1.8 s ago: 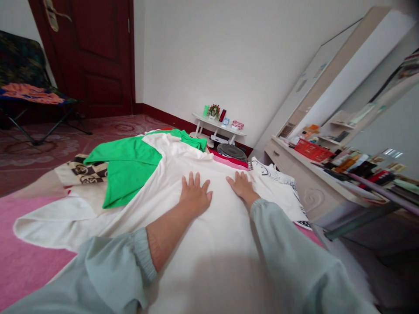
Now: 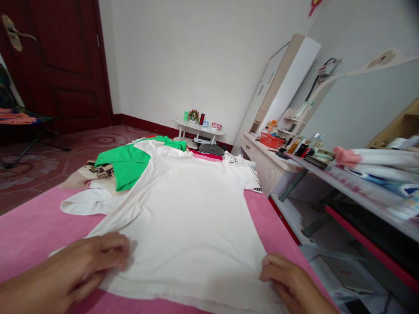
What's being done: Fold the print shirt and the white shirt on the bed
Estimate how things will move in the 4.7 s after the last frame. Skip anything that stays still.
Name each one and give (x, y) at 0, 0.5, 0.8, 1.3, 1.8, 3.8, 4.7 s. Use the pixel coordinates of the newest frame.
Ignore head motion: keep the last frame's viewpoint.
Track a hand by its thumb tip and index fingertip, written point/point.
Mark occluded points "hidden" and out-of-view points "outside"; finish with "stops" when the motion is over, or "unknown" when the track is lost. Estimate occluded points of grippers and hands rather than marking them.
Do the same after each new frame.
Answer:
white T-shirt with yellow and pink lettering: (191, 218) (188, 217) (187, 213) (183, 213) (191, 216) (187, 203) (188, 203)
right hand: (272, 285)/(262, 289) (211, 289)/(205, 284) (191, 290)/(184, 292) (225, 296)/(220, 297) (267, 304)/(258, 302) (208, 190)/(211, 184) (209, 190)/(210, 185)

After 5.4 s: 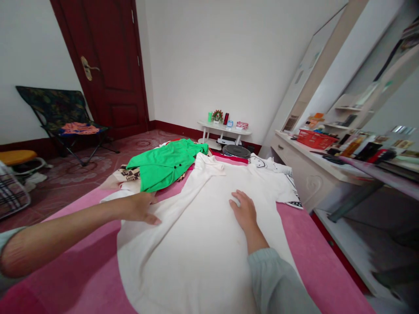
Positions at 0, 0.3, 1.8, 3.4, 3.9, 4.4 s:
white T-shirt with yellow and pink lettering: (213, 222) (214, 227) (221, 208) (218, 210) stops
left hand: (160, 221)/(154, 215) (173, 245)/(178, 236) (232, 247)/(226, 253) (209, 189)/(209, 182) unknown
right hand: (232, 200)/(232, 195) (233, 201)/(232, 195) (235, 177)/(236, 172) (213, 166)/(213, 167) (208, 165)/(212, 166) (214, 156)/(213, 152)

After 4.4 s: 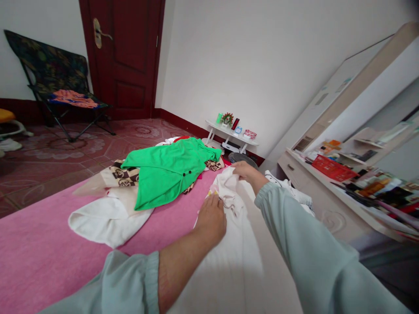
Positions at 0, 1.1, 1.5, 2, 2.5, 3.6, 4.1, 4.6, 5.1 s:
white T-shirt with yellow and pink lettering: (230, 244) (236, 244) (233, 242) (232, 248) (237, 280) (259, 285) (254, 270) (254, 269) (236, 280)
left hand: (224, 214)/(222, 201) (227, 217)/(227, 205) (227, 217)/(227, 205) (228, 219)/(227, 205) (232, 235)/(230, 213) (249, 262)/(246, 231) (239, 243)/(234, 220) (239, 243)/(235, 220) (231, 232)/(232, 215)

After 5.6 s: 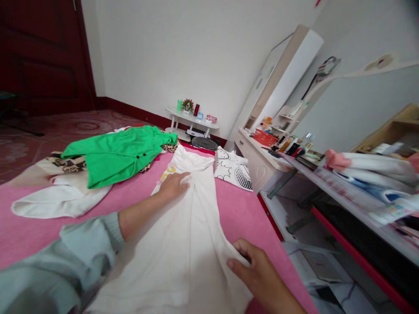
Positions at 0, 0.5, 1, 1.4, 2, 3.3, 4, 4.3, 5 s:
white T-shirt with yellow and pink lettering: (190, 218) (182, 217) (178, 210) (186, 202) (185, 203) (181, 205) stops
left hand: (188, 183)/(189, 173) (194, 159)/(193, 159) (182, 161)/(182, 158) (185, 167)/(187, 162) (193, 181)/(196, 177) unknown
right hand: (226, 260)/(234, 265) (201, 263)/(201, 262) (131, 297)/(143, 265) (198, 184)/(197, 183) (193, 163)/(194, 159) (192, 165)/(196, 161) (180, 172)/(179, 171) (197, 160)/(193, 161) (203, 166)/(201, 163)

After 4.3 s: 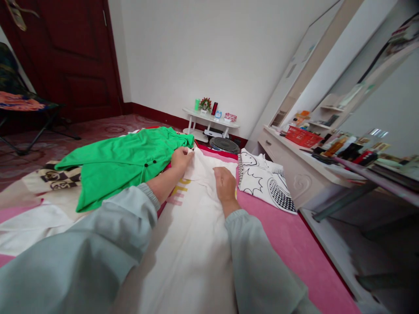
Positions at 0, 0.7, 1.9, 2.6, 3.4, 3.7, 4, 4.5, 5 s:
white T-shirt with yellow and pink lettering: (196, 227) (195, 225) (197, 224) (187, 263) (186, 297) outside (200, 225) (198, 226) (196, 227)
left hand: (194, 153)/(191, 155) (196, 180)/(199, 178) (201, 179)/(204, 178) (109, 301)/(139, 289) unknown
right hand: (218, 170)/(212, 170) (225, 176)/(222, 172) (210, 175)/(218, 168) (246, 313)/(222, 285) unknown

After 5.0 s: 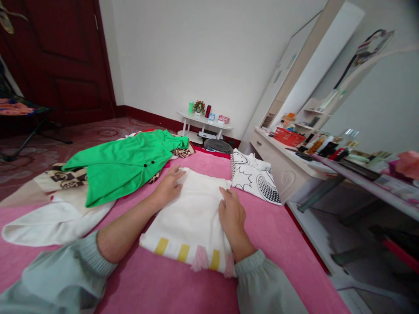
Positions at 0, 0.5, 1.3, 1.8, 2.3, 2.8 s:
left hand: (182, 185)/(188, 173) (169, 191)/(171, 184) (148, 254)/(149, 257) (203, 202)/(199, 187) (204, 195)/(199, 182) (203, 195)/(198, 182)
right hand: (225, 202)/(221, 188) (222, 209)/(222, 196) (234, 284)/(224, 277) (204, 209)/(206, 194) (209, 198)/(223, 189) (231, 184)/(228, 182)

